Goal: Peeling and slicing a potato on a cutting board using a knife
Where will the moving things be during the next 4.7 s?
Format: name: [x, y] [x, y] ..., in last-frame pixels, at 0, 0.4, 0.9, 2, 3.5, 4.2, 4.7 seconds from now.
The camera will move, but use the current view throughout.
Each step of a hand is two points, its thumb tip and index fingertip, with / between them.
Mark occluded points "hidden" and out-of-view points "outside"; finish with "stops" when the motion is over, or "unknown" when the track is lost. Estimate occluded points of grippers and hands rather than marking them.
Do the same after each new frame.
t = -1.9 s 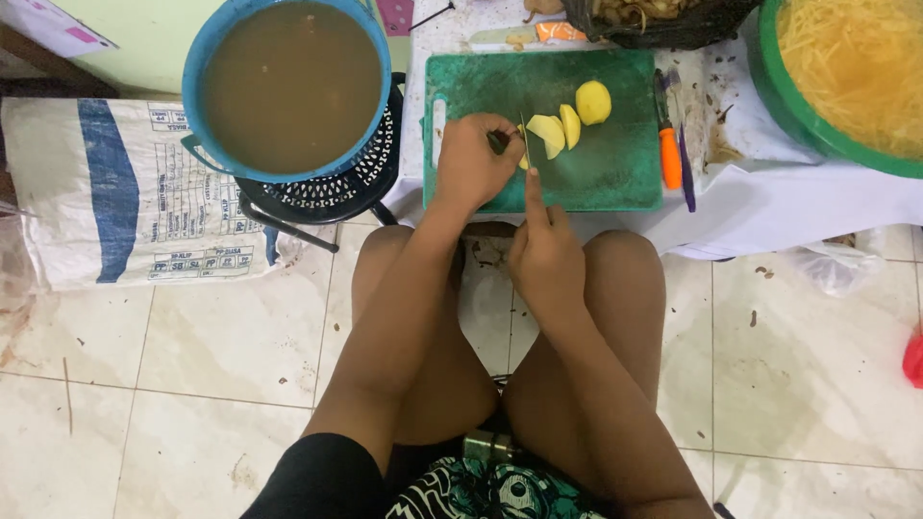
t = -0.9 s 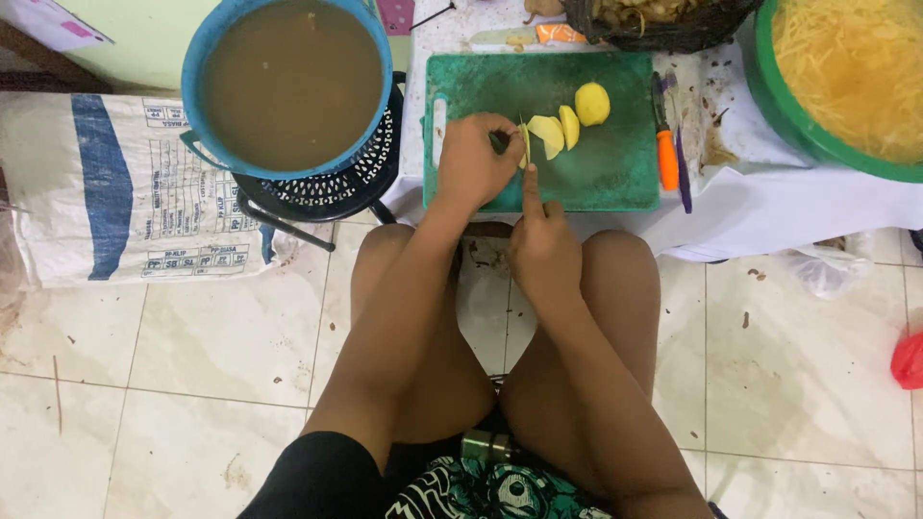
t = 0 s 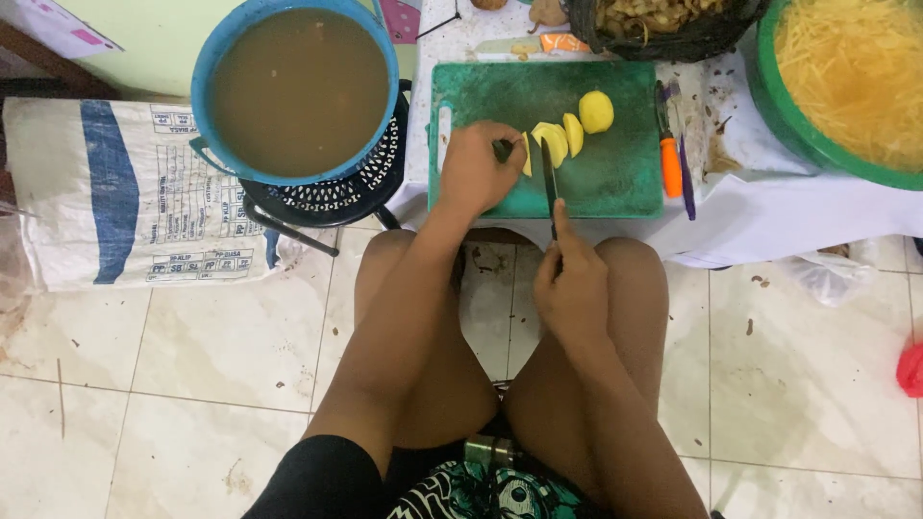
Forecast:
black-handled kitchen knife: [552, 195] [536, 186] [535, 178] [532, 175] [540, 203] [550, 171] [561, 173]
left hand: [518, 141]/[518, 142] [519, 144]/[518, 143] [517, 144]/[518, 143] [517, 145]/[516, 142] [514, 143]/[516, 142] [518, 142]/[516, 142] [518, 142]/[523, 124]
right hand: [560, 246]/[560, 204] [540, 242]/[539, 191] [537, 235]/[538, 182] [532, 232]/[536, 180] [551, 259]/[546, 211] [555, 219]/[554, 171] [569, 215]/[574, 173]

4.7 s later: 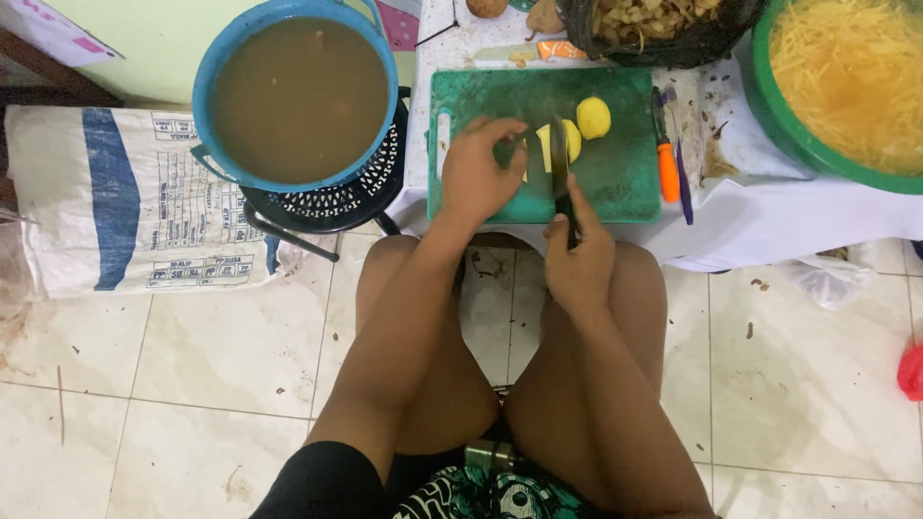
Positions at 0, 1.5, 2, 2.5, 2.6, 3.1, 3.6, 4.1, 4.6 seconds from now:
black-handled kitchen knife: [561, 179] [538, 185] [537, 179] [532, 179] [532, 178] [530, 177] [528, 173] [538, 199] [552, 192]
left hand: [519, 148]/[524, 129] [509, 161]/[520, 143] [509, 157]/[516, 146] [508, 153]/[512, 148] [509, 154]/[514, 148] [510, 153]/[512, 147] [509, 153]/[514, 153] [510, 151]/[514, 146] [550, 172]/[553, 157]
right hand: [570, 220]/[575, 178] [542, 227]/[545, 185] [542, 224]/[541, 181] [541, 230]/[537, 187] [542, 230]/[535, 184] [535, 233]/[535, 184] [532, 227]/[533, 177] [549, 251]/[541, 206] [557, 229]/[546, 196]

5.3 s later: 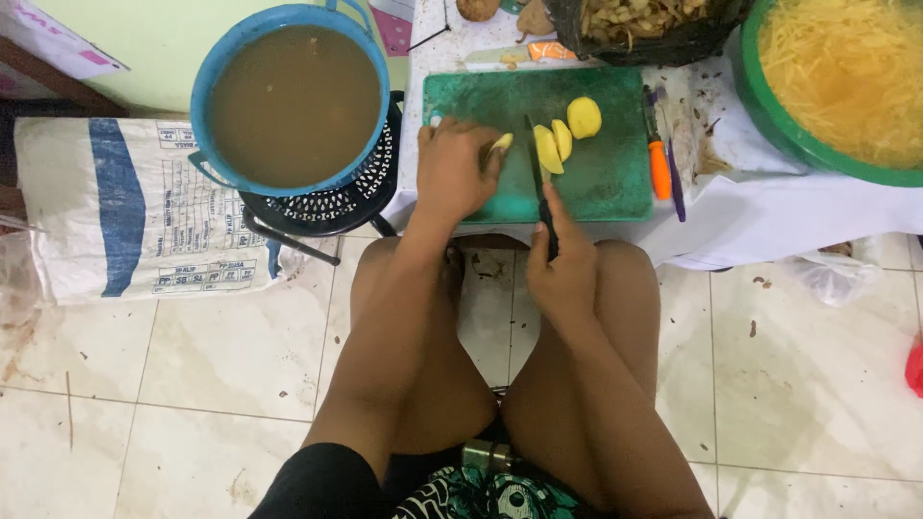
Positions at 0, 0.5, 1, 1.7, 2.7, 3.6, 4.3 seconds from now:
black-handled kitchen knife: [539, 185] [519, 190] [518, 185] [512, 183] [514, 196] [526, 159] [600, 175]
small peeled potato piece: [502, 144] [501, 155] [497, 153] [498, 155] [490, 156] [477, 137] [455, 130]
left hand: [499, 152]/[498, 146] [493, 155]/[496, 155] [492, 163]/[498, 160] [491, 167]/[498, 159] [495, 160]/[496, 155] [515, 144]/[485, 100] [516, 136]/[531, 98]
right hand: [545, 223]/[547, 181] [525, 231]/[528, 187] [527, 235]/[525, 188] [520, 234]/[517, 187] [519, 251]/[517, 200] [540, 216]/[526, 172] [592, 228]/[606, 182]

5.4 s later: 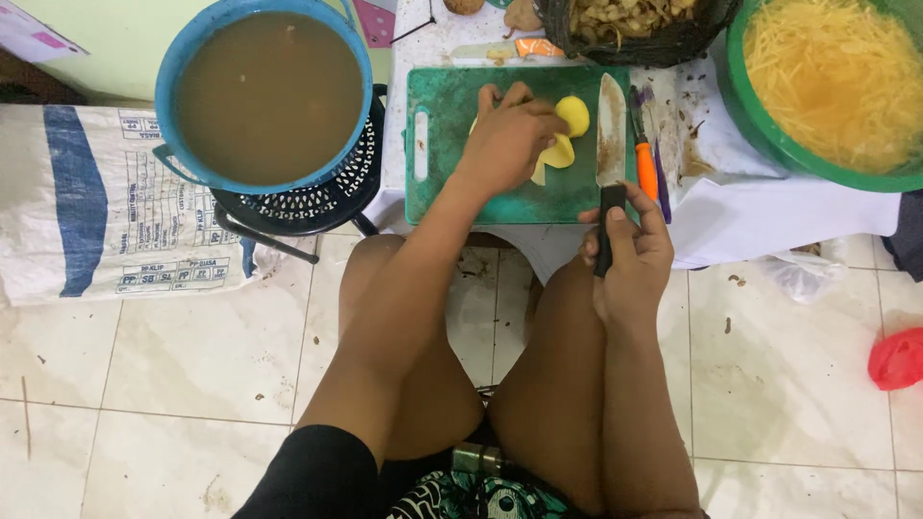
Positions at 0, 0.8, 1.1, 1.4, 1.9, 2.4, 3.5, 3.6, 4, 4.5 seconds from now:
black-handled kitchen knife: [610, 173] [591, 183] [581, 146] [526, 166] [547, 151] [509, 205] [513, 183] stops
peeled potato wedge: hidden [489, 81] [479, 77] [460, 70] [466, 120] [494, 154] [501, 158] stops
stack of thin potato slices: [555, 153] [555, 153] [540, 114] stops
left hand: [542, 138]/[559, 132] [479, 91]/[485, 68] [468, 89]/[473, 64] [450, 82]/[451, 57] [460, 125]/[460, 122] [496, 162]/[489, 167] [496, 163]/[496, 158] stops
right hand: [618, 212]/[623, 185] [622, 205]/[608, 180] [610, 168]/[600, 145] [559, 183]/[542, 162] [561, 183]/[562, 161] [511, 236]/[512, 207] [517, 239]/[516, 188] stops

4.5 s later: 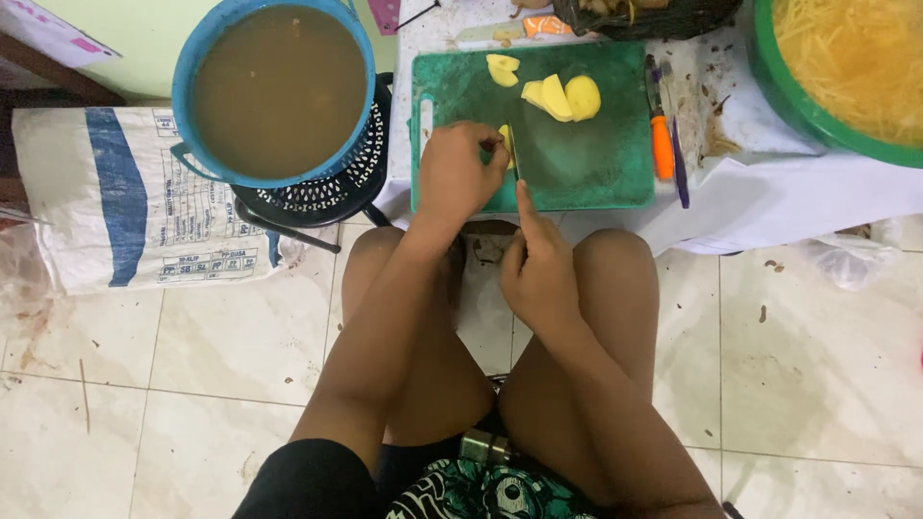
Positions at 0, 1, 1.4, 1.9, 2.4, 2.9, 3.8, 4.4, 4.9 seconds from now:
black-handled kitchen knife: [518, 174] [511, 164] [514, 184] [516, 182] [541, 169] [550, 173] [523, 182] [514, 180] [514, 180]
left hand: [495, 149]/[499, 143] [493, 150]/[498, 146] [494, 150]/[497, 145] [495, 149]/[500, 144] [501, 152]/[523, 128] [531, 162]/[543, 136] [491, 150]/[491, 141] stops
right hand: [522, 234]/[519, 179] [514, 219]/[513, 164] [516, 250]/[518, 193] [521, 243]/[520, 188] [544, 222]/[536, 169] [547, 220]/[543, 179] [531, 230]/[533, 177] [518, 237]/[516, 186] [514, 241]/[515, 190]

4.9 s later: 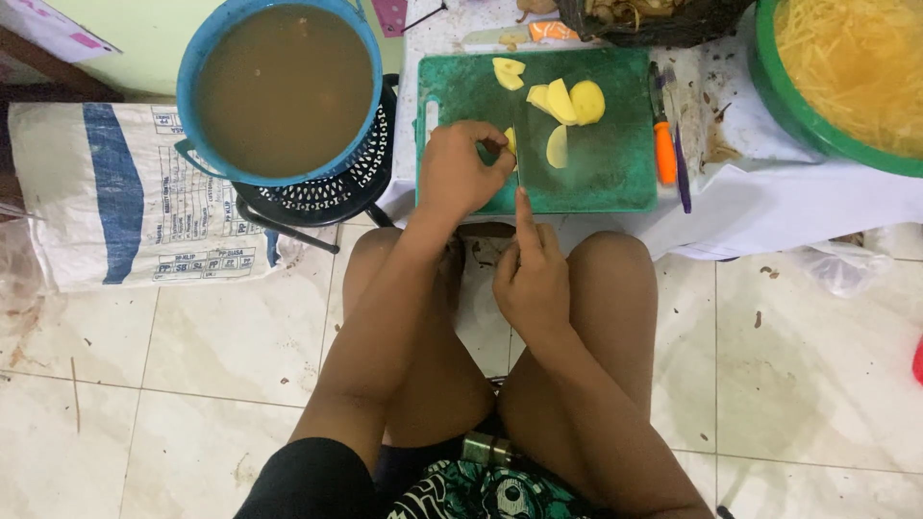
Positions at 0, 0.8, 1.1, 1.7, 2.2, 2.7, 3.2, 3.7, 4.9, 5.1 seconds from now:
black-handled kitchen knife: [521, 180] [518, 172] [521, 182] [519, 175] [517, 166] [522, 198] [519, 188] [538, 194] [527, 191] [525, 191]
left hand: [503, 153]/[501, 146] [501, 152]/[500, 143] [501, 151]/[502, 144] [502, 153]/[501, 145] [502, 157]/[501, 146] [505, 155]/[503, 144] [502, 154]/[502, 144] [509, 160]/[526, 140] [500, 149]/[503, 143] [501, 148]/[504, 142]
right hand: [520, 241]/[522, 190] [521, 227]/[522, 177] [523, 242]/[524, 189] [519, 234]/[519, 182] [516, 221]/[520, 168] [524, 257]/[527, 206] [521, 247]/[524, 197] [544, 253]/[540, 202] [529, 242]/[529, 192] [527, 243]/[527, 194]

